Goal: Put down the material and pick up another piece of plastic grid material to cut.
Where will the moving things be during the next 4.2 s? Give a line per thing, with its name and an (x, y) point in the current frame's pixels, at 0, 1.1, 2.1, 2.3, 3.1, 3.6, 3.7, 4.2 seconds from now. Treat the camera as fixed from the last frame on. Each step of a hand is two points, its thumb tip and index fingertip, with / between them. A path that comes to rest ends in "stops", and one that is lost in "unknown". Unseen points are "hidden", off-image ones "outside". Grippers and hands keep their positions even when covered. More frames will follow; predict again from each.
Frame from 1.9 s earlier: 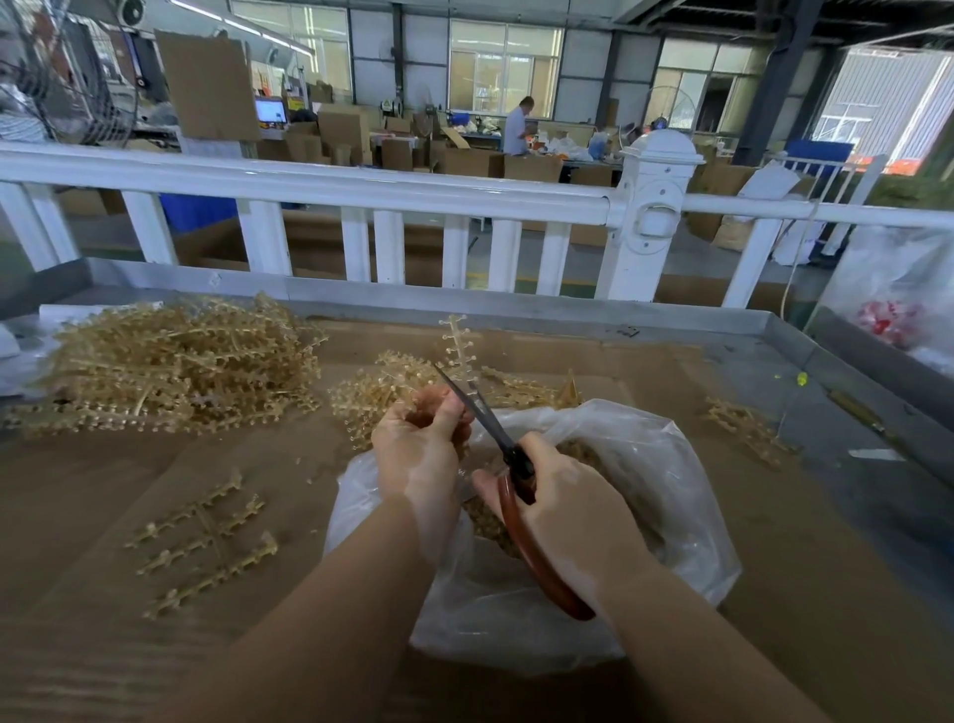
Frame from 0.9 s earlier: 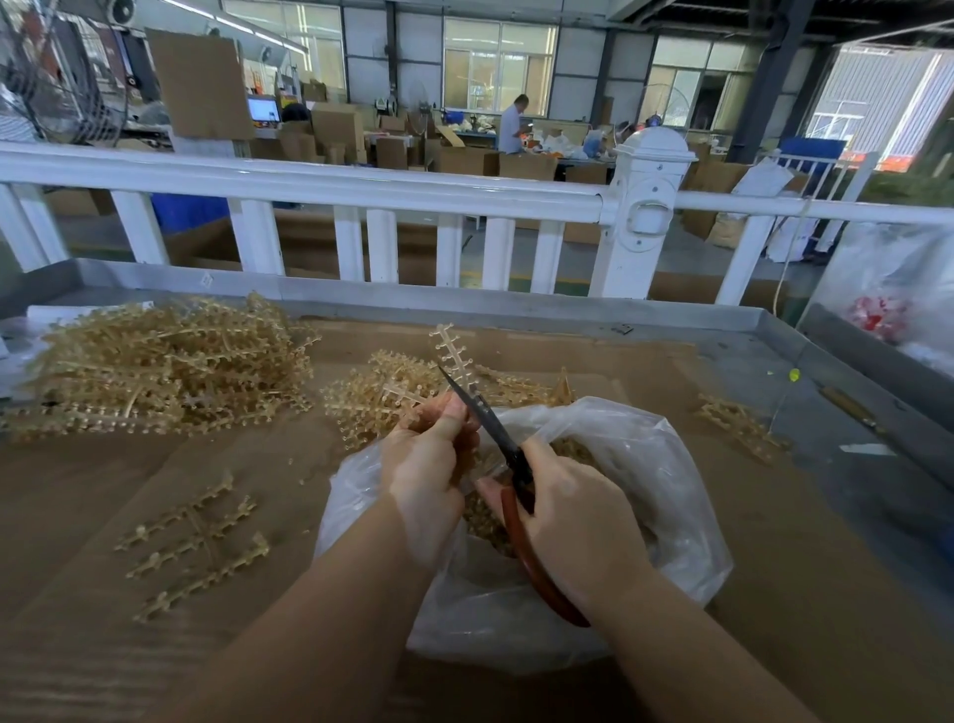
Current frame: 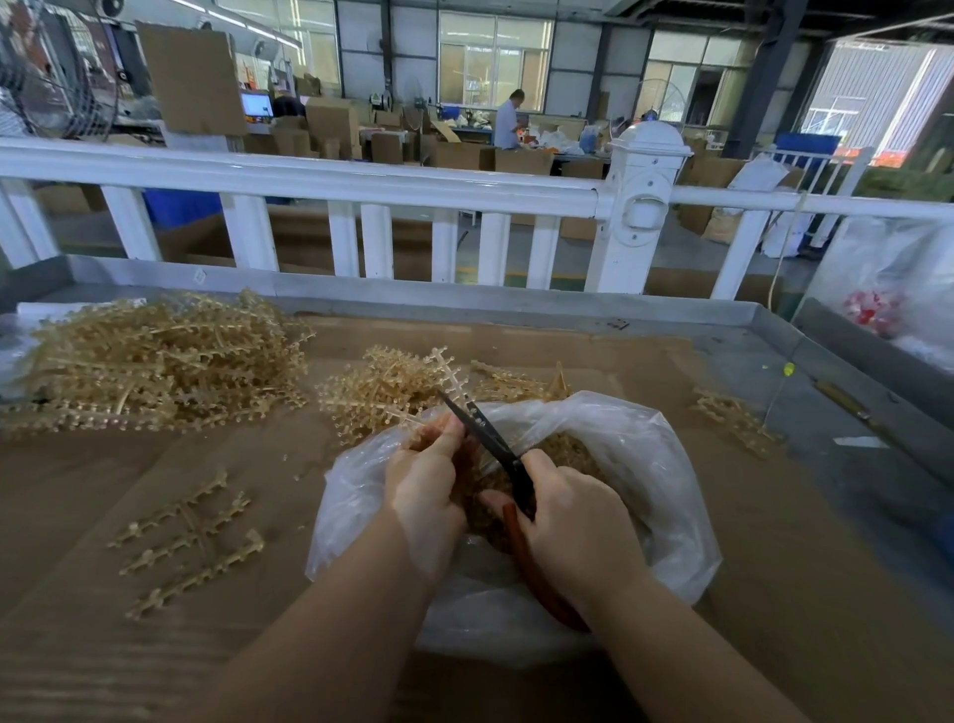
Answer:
red-handled scissors: (516, 473) (515, 482) (516, 480) (520, 479) (541, 483) (535, 485) stops
golden plastic grid piece: (447, 402) (444, 428) (442, 431) (444, 429) (453, 438) (451, 446) (456, 450) (461, 452)
left hand: (466, 416)/(464, 420) (465, 432)/(450, 443) (468, 438)/(457, 444) (472, 436)/(476, 432) (460, 424)/(436, 405) (467, 431)/(455, 425) (471, 438)/(462, 429) (473, 446)/(479, 440)
right hand: (480, 481)/(507, 471) (483, 498)/(516, 485) (482, 495)/(511, 483) (486, 493)/(514, 480) (507, 493)/(535, 492) (500, 502)/(530, 496) (502, 503)/(531, 497) (496, 502)/(527, 491)

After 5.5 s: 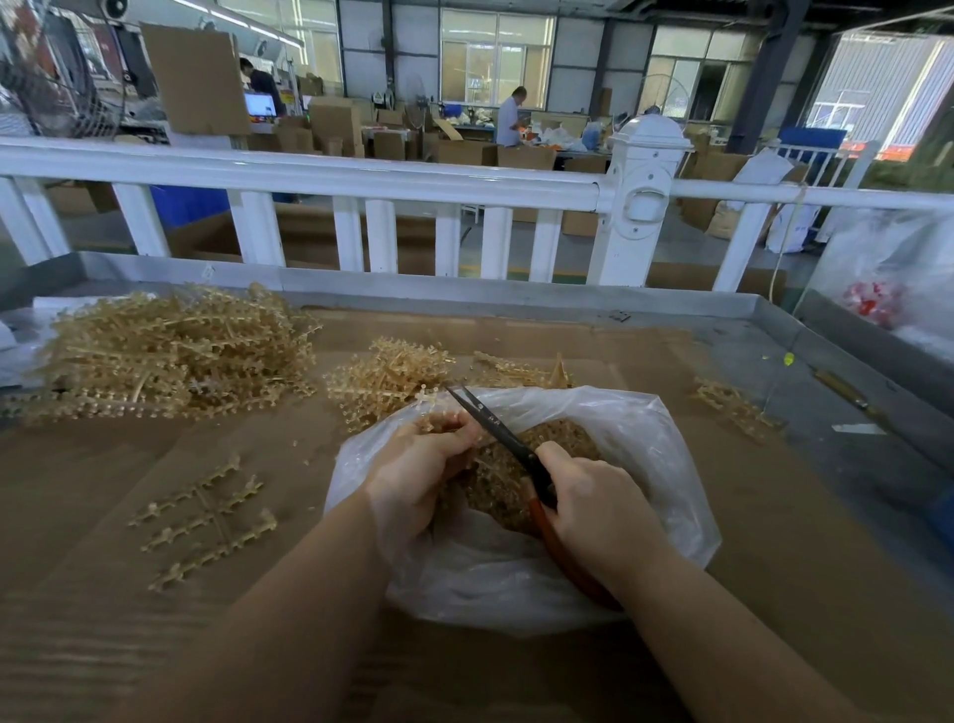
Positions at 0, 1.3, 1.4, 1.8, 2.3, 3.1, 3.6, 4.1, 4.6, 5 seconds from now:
right hand: (523, 472)/(531, 470) (518, 475)/(524, 469) (519, 476)/(525, 472) (510, 482)/(523, 472) (512, 487)/(522, 465) (513, 492)/(518, 465) (515, 486)/(526, 476) (517, 493)/(532, 473) (529, 487)/(537, 482) (517, 494)/(533, 476)

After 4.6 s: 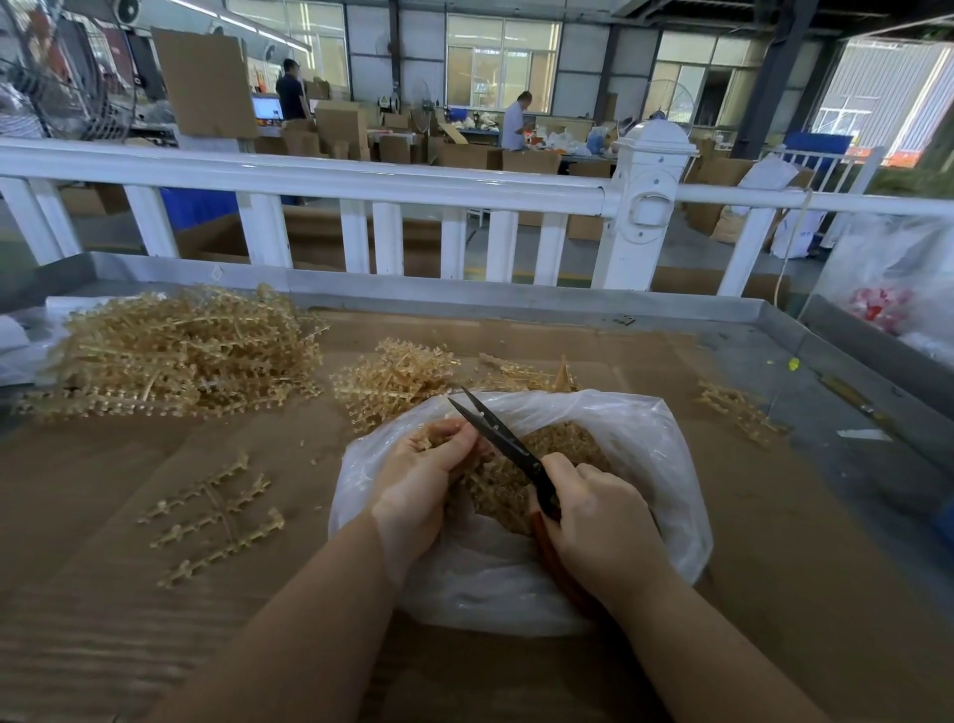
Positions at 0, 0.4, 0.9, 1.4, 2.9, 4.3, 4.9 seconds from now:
left hand: (479, 431)/(481, 429) (481, 437)/(488, 435) (477, 429)/(486, 431) (475, 425)/(477, 422) (488, 436)/(492, 434) (488, 433)/(494, 432) (492, 442)/(498, 440)
right hand: (533, 490)/(542, 484) (522, 496)/(537, 478) (529, 488)/(543, 487) (514, 491)/(528, 475) (501, 467)/(513, 460) (513, 453)/(519, 464) (505, 457)/(514, 459)

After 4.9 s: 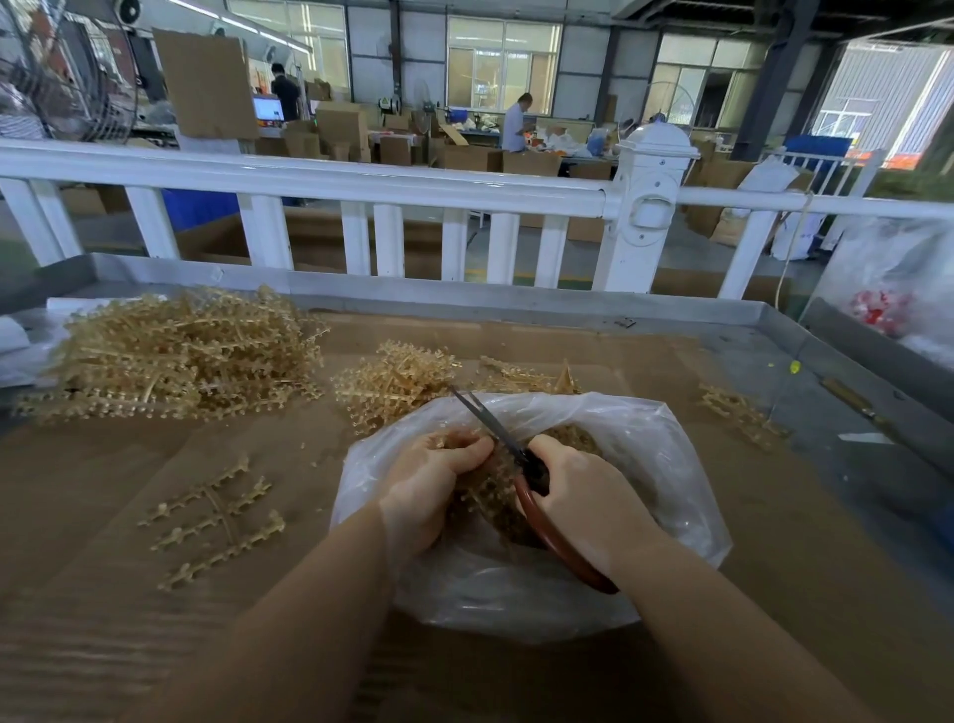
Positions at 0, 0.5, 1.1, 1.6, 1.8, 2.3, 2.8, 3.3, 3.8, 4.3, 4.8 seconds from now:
red-handled scissors: (531, 467) (534, 467) (556, 431) (595, 408) (595, 414) (548, 452) (534, 475) (533, 473) (531, 474) stops
golden plastic grid piece: (484, 468) (485, 466) (491, 445) (503, 438) (508, 432) (448, 413) stops
left hand: (493, 444)/(499, 443) (493, 439)/(497, 442) (489, 436)/(493, 438) (514, 461)/(498, 425) (504, 463)/(489, 431) (458, 415)/(449, 406) (456, 432)/(441, 419) (470, 439)/(463, 423) (471, 441)/(463, 421) (466, 437)/(461, 427) (467, 447)/(466, 429)
right hand: (507, 460)/(515, 461) (506, 457)/(512, 456) (527, 433)/(529, 431) (565, 422)/(562, 400) (574, 424)/(568, 401) (512, 455)/(522, 447) (502, 492)/(516, 466) (497, 485)/(513, 469) (497, 486)/(517, 472) (497, 495)/(515, 472) (494, 497)/(514, 471)

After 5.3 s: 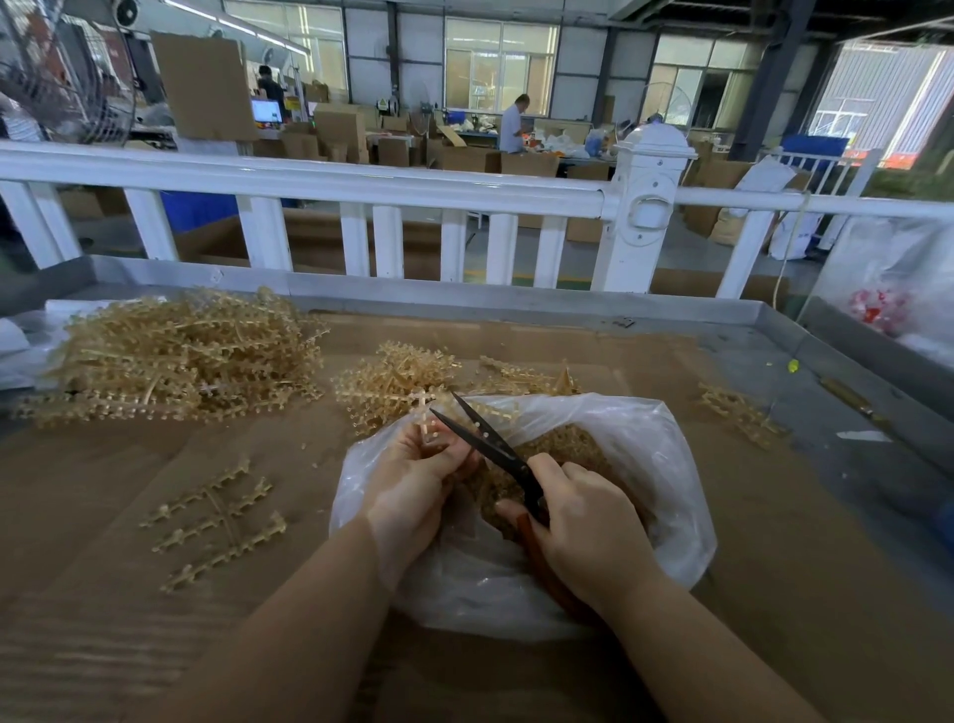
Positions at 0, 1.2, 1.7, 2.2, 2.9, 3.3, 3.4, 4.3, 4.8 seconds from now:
golden plastic grid piece: (452, 420) (453, 423) (461, 418) (465, 426) (461, 422) (464, 421) (464, 422) (470, 435) (481, 443)
left hand: (467, 449)/(467, 429) (459, 440)/(465, 413) (464, 425)/(475, 408) (453, 422)/(460, 426) (453, 429)/(469, 423) (455, 429)/(462, 436) (455, 430)/(465, 432) (460, 427)/(463, 435) (468, 437)/(469, 434)
right hand: (494, 495)/(517, 473) (494, 502)/(526, 487) (498, 484)/(517, 469) (519, 482)/(518, 460) (501, 471)/(505, 465) (502, 467)/(507, 464) (499, 476)/(508, 472) (510, 463)/(509, 464) (518, 495)/(529, 490)

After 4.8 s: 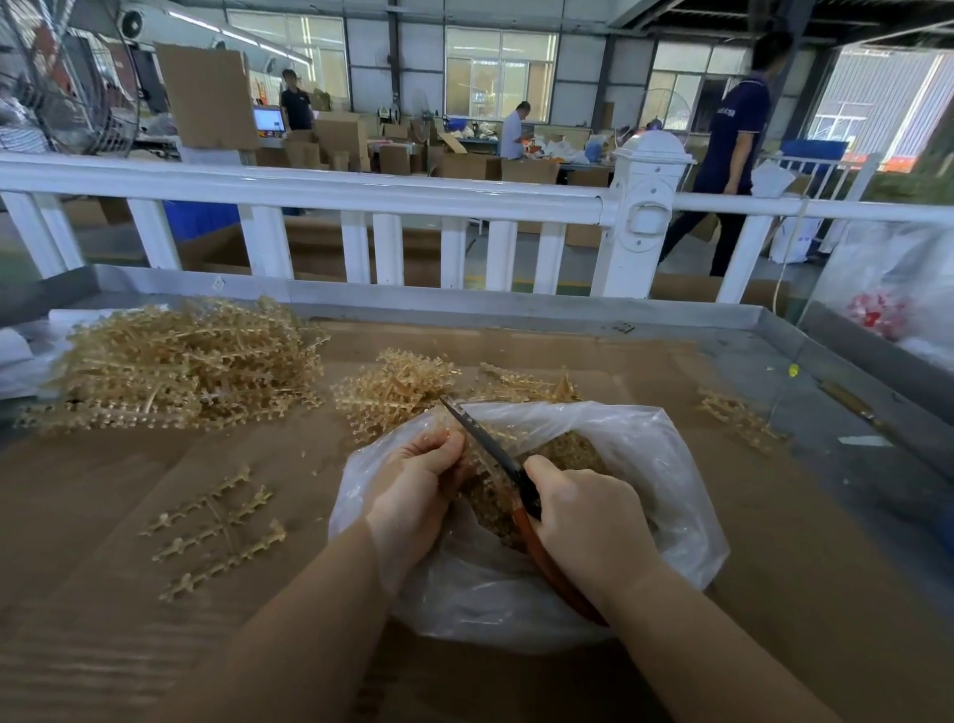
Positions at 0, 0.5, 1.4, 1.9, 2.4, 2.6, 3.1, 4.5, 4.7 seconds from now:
red-handled scissors: (520, 482) (526, 484) (514, 473) (514, 474) (529, 480) (540, 474) (550, 468) (532, 482) (532, 483)
golden plastic grid piece: (480, 450) (483, 449) (486, 453) (484, 452) (487, 458) (485, 448) (487, 431) (471, 431) (472, 434)
left hand: (467, 444)/(468, 441) (471, 444)/(475, 442) (477, 448)/(485, 447) (479, 450)/(485, 451) (477, 448)/(484, 445) (466, 446)/(472, 441) (466, 449)/(475, 432) (452, 447)/(460, 431) (467, 469)/(463, 427)
right hand: (517, 502)/(529, 497) (503, 485)/(508, 468) (497, 466)/(501, 452) (497, 460)/(501, 456) (509, 470)/(513, 462) (515, 472)/(523, 463) (520, 474)/(532, 465) (494, 493)/(519, 484) (494, 498)/(518, 483)

